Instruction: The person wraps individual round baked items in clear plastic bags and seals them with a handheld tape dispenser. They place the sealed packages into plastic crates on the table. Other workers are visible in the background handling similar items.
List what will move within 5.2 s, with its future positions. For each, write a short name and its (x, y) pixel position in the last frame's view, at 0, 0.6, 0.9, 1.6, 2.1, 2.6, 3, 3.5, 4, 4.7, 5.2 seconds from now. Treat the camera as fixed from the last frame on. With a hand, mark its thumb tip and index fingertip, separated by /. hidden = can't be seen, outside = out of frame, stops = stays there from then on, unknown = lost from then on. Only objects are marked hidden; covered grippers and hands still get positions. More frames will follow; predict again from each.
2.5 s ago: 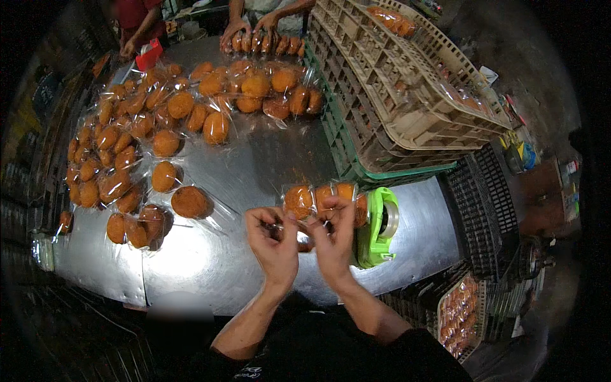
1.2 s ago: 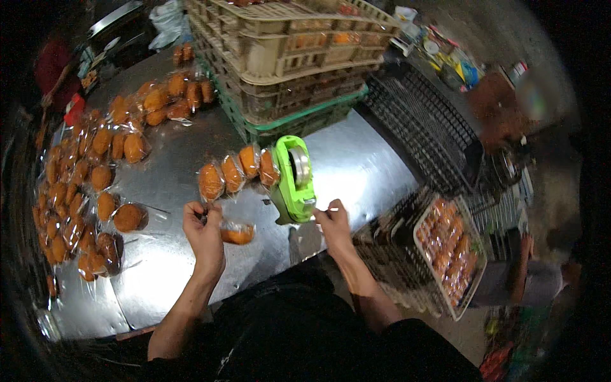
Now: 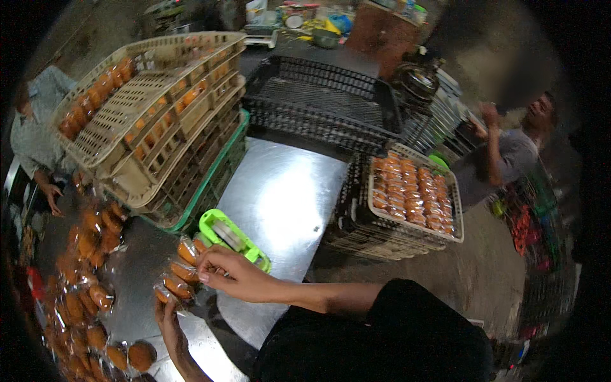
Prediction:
round bun in clear bag: (100, 296) (100, 296) (100, 296) (117, 306) (201, 347) (219, 352) (219, 355) (219, 352) (213, 325) (217, 347) (162, 312)
left hand: (170, 299)/(164, 290) (192, 342)/(207, 346) (273, 335)/(275, 342) (133, 365)/(117, 360) (176, 346)/(178, 334) (207, 346)/(166, 359) (200, 350)/(192, 342) (203, 336)/(183, 330) (189, 318)/(181, 324) (201, 332)/(191, 339) (171, 310)/(158, 307)
right hand: (202, 278)/(205, 276) (158, 331)/(180, 338) (121, 287)/(125, 282) (124, 306)/(120, 281) (195, 298)/(193, 293) (210, 286)/(207, 286) (216, 341)/(198, 328) (209, 322)/(202, 321) (249, 246)/(260, 243) (214, 321)/(202, 305) (157, 290)/(154, 286)

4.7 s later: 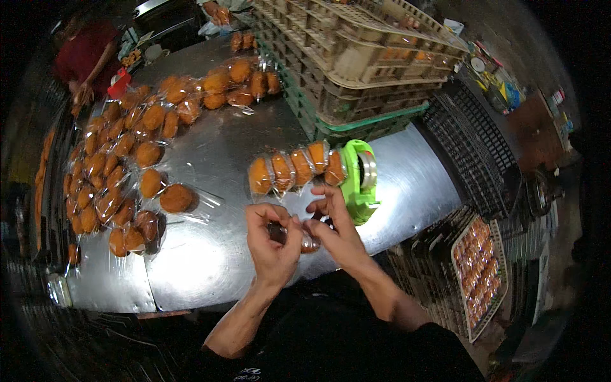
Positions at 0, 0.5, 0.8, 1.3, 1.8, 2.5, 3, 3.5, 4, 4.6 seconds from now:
round bun in clear bag: (298, 239) (247, 179) stops
round bun in clear bag: (177, 198) (177, 198) (172, 199) (276, 192) (346, 225) (305, 229) (306, 230) (296, 221) (309, 230) (210, 198)
left hand: (293, 216)/(277, 214) (255, 185)/(241, 175) (179, 238)/(158, 233) (246, 173)/(255, 159) (289, 196)/(300, 195) (293, 208)/(294, 206) (291, 213)/(280, 200) (279, 197)/(264, 200) (293, 202)/(279, 204) (224, 197)/(211, 187)
right hand: (310, 217)/(310, 197) (278, 155)/(276, 150) (182, 216)/(170, 193) (287, 200)/(308, 153) (387, 177)/(376, 179) (311, 224)/(312, 203) (305, 206)/(307, 205) (367, 192)/(372, 199) (330, 226)/(328, 224) (257, 177)/(256, 174)

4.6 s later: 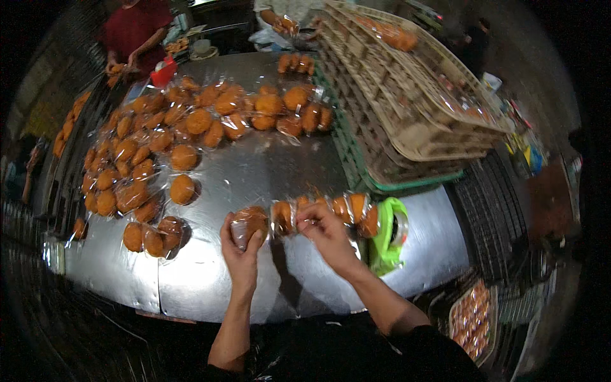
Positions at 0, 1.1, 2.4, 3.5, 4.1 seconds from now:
round bun in clear bag: (249, 227) (273, 221) stops
round bun in clear bag: (296, 96) (334, 220) (343, 294) (347, 270) (314, 293)
left hand: (266, 232)/(249, 214) (292, 201)/(307, 195) (349, 277)/(346, 267) (338, 248)/(325, 249) (296, 266)/(282, 253)
right hand: (303, 221)/(301, 216) (335, 233)/(354, 204) (350, 285)/(354, 268) (399, 255)/(395, 265) (325, 273)/(323, 260)

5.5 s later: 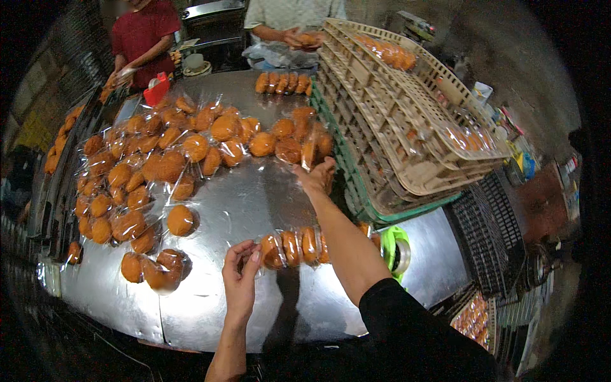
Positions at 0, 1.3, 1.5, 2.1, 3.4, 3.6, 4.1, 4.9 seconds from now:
round bun in clear bag: (291, 248) (291, 248) (291, 248) (291, 248) (291, 248) (291, 248) (258, 251) (381, 156)
round bun in clear bag: (273, 251) (273, 251) (273, 251) (273, 251) (273, 251) (273, 251) (244, 258) (367, 159)
round bun in clear bag: (309, 153) (369, 323) (370, 314) (350, 322) (331, 323) (271, 300) (229, 259) (345, 166)
left hand: (256, 252)/(253, 242) (377, 320)/(355, 300) (355, 303)/(358, 296) (352, 312)/(346, 296) (333, 312)/(318, 314) (246, 302)/(248, 285) (239, 249)/(223, 245) (209, 193)/(193, 142)
right hand: (297, 168)/(328, 158) (407, 297)/(400, 291) (376, 325)/(394, 292) (364, 311)/(372, 307) (337, 315)/(337, 300) (298, 316)/(290, 307) (272, 270)/(256, 220) (263, 168)/(256, 131)

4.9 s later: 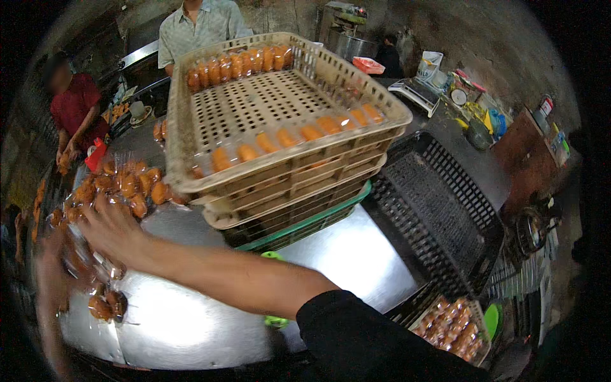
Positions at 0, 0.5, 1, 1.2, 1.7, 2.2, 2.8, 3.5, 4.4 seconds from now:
round bun in clear bag: hidden (333, 93) (312, 100) stops
round bun in clear bag: (235, 178) (307, 100) (292, 106) stops
round bun in clear bag: (220, 189) (287, 112) (276, 109) stops
round bun in clear bag: (205, 203) (263, 126) (266, 111) stops
round bun in clear bag: (103, 308) (103, 308) (103, 308) (103, 308) (103, 308) (131, 311) (203, 335) (178, 376) (172, 322)
left hand: (79, 257)/(65, 230) (309, 105)/(285, 72) (140, 160)/(129, 147) (125, 274)/(103, 267) (96, 304)/(84, 295) (127, 311)/(133, 295) (176, 304)/(184, 292) (180, 357)/(173, 341) (175, 315)/(170, 318)
right hand: (103, 235)/(90, 214) (336, 100)/(313, 63) (362, 208)/(356, 171) (313, 263)/(315, 241) (212, 327)/(200, 311) (191, 345)/(182, 314) (214, 330)/(220, 306) (207, 359)/(211, 352) (177, 308)/(176, 304)

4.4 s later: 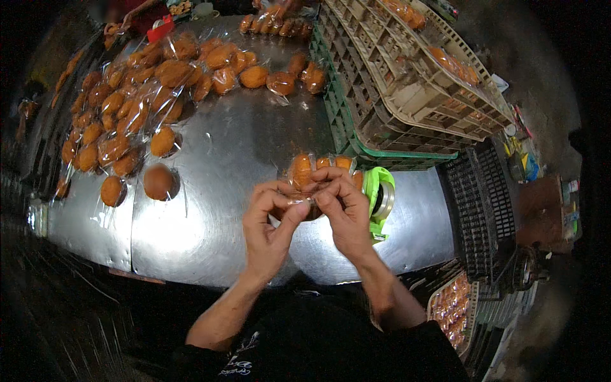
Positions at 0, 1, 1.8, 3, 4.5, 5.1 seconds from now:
round bun in clear bag: (305, 206) (308, 235) (283, 171) stops
round bun in clear bag: (163, 141) (163, 141) (164, 139) (301, 213) (336, 256) (300, 268)
left hand: (299, 201)/(289, 203) (304, 210)/(289, 214) (188, 139)/(160, 131) (267, 164)/(281, 164) (320, 218)/(317, 207) (291, 242)/(258, 194)
right hand: (311, 190)/(312, 185) (319, 228)/(325, 215) (336, 186)/(339, 177) (313, 215)/(325, 187) (367, 217)/(372, 197) (314, 245)/(315, 235)

